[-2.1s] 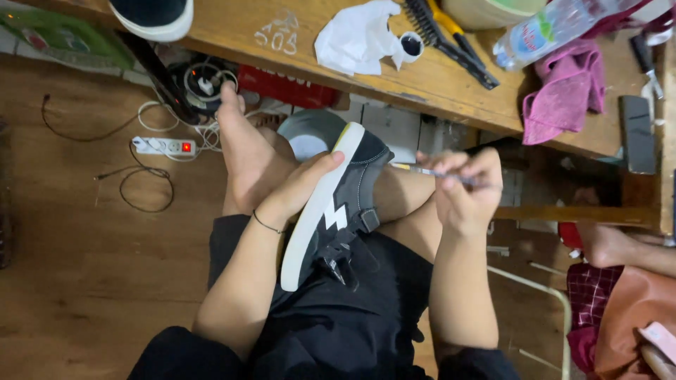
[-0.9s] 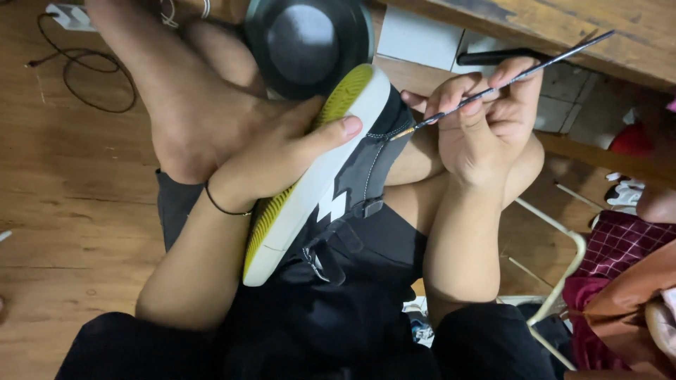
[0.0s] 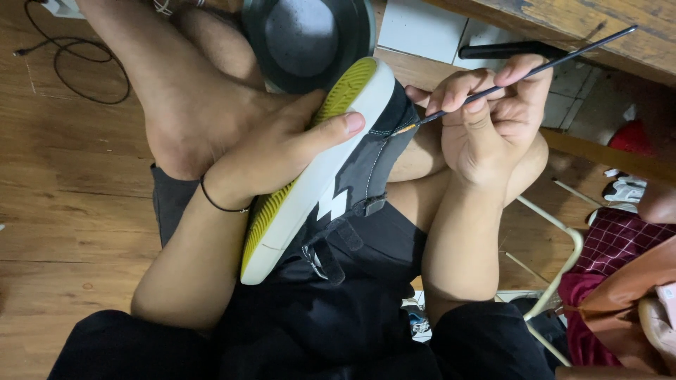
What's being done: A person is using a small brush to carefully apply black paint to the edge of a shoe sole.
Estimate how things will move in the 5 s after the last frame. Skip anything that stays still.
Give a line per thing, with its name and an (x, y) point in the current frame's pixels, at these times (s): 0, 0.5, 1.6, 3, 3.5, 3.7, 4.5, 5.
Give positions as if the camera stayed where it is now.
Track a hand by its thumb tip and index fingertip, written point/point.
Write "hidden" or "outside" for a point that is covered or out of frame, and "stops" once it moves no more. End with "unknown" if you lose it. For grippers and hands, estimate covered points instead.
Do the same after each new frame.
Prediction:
black sneaker with white lightning stripe: (328, 184) (329, 183) (323, 185) (339, 166) (325, 172) (318, 172) (308, 172) (309, 176)
thin black paintbrush: (509, 81) (514, 87) outside outside outside outside (470, 109) (465, 117)
left hand: (352, 120)/(346, 111) (352, 121)/(346, 107) (342, 119)/(344, 114) (353, 104)/(349, 89) (343, 102)/(340, 92) (332, 96)/(332, 91) (334, 96)/(322, 127) (340, 99)/(323, 127)
right hand: (476, 104)/(507, 83) (482, 105)/(511, 86) (648, 147)/outside outside outside outside (466, 110)/(483, 104) (453, 114)/(474, 111)

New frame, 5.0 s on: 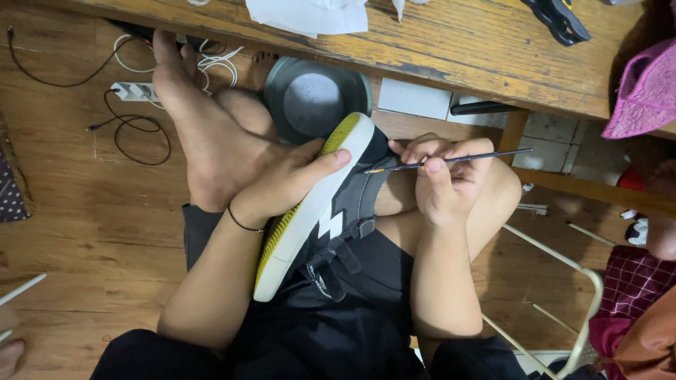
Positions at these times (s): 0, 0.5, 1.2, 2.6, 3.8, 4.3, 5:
thin black paintbrush: (446, 161) (442, 166) (443, 168) (449, 173) (447, 173) (456, 168) (463, 172)
right hand: (436, 160)/(453, 157) (429, 162)/(448, 162) (428, 165)/(449, 167) (432, 169)/(455, 171) (430, 167)/(452, 170) (443, 163)/(460, 166) (455, 165)/(471, 169)

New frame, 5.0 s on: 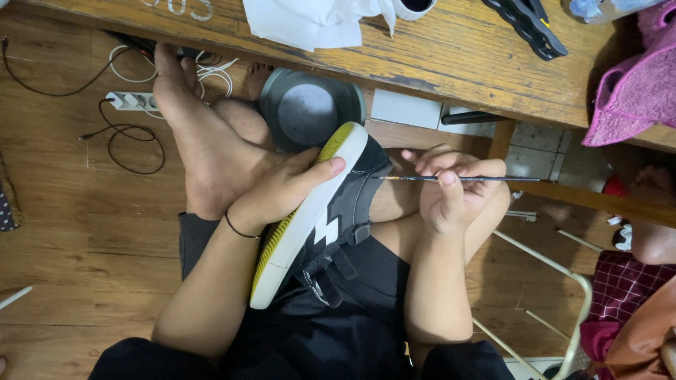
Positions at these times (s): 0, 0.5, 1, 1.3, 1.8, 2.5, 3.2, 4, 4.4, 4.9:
black sneaker with white lightning stripe: (322, 220) (322, 221) (322, 221) (322, 222) (322, 222) (312, 233) (307, 212) (292, 240) (306, 257) (305, 275)
thin black paintbrush: (455, 178) (456, 184) (456, 183) (456, 185) (452, 191) (491, 240) (473, 322) (412, 274) (415, 284) (418, 280)
left hand: (342, 159)/(332, 178) (341, 159)/(333, 178) (341, 159)/(331, 178) (341, 158)/(332, 180) (340, 159)/(332, 179) (327, 178)/(322, 177) (279, 250)/(255, 154) (257, 304)/(250, 227) (213, 346)/(233, 236) outside/(229, 313)
right hand: (447, 172)/(464, 176) (456, 179)/(466, 183) (465, 179)/(464, 183) (465, 182)/(459, 185) (478, 194)/(450, 194) (559, 251)/(535, 242) outside (301, 270)/(359, 271) (350, 243)/(370, 287) (336, 280)/(367, 277)

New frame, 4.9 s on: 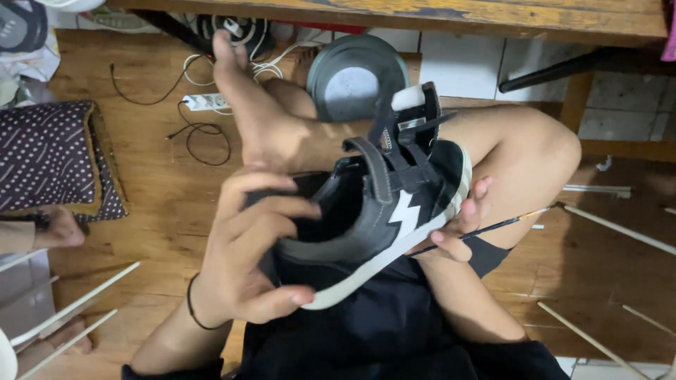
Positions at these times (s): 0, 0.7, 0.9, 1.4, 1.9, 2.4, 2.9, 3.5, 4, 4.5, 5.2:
black sneaker with white lightning stripe: (372, 216) (379, 195) (382, 182) (365, 183) (367, 182) (368, 182) (373, 178) stops
thin black paintbrush: (486, 229) (503, 184) (519, 178) (529, 254) (493, 269) (492, 262) (499, 258) (490, 254) stops
left hand: (318, 297)/(311, 236) (360, 256)/(359, 258) (360, 234)/(350, 248) (356, 225)/(336, 255) (360, 230)/(344, 259) (362, 230)/(346, 262) (364, 233)/(363, 240) (361, 226)/(357, 238) (363, 226)/(360, 240) stops
right hand: (401, 233)/(431, 228) (397, 198)/(460, 187) (426, 192)/(481, 180) (567, 300)/(528, 266) (531, 301)/(472, 270) (527, 288)/(471, 264) (536, 288)/(475, 255) (527, 280)/(470, 254) (521, 284)/(468, 256) (519, 275)/(471, 252) (526, 272)/(473, 252)

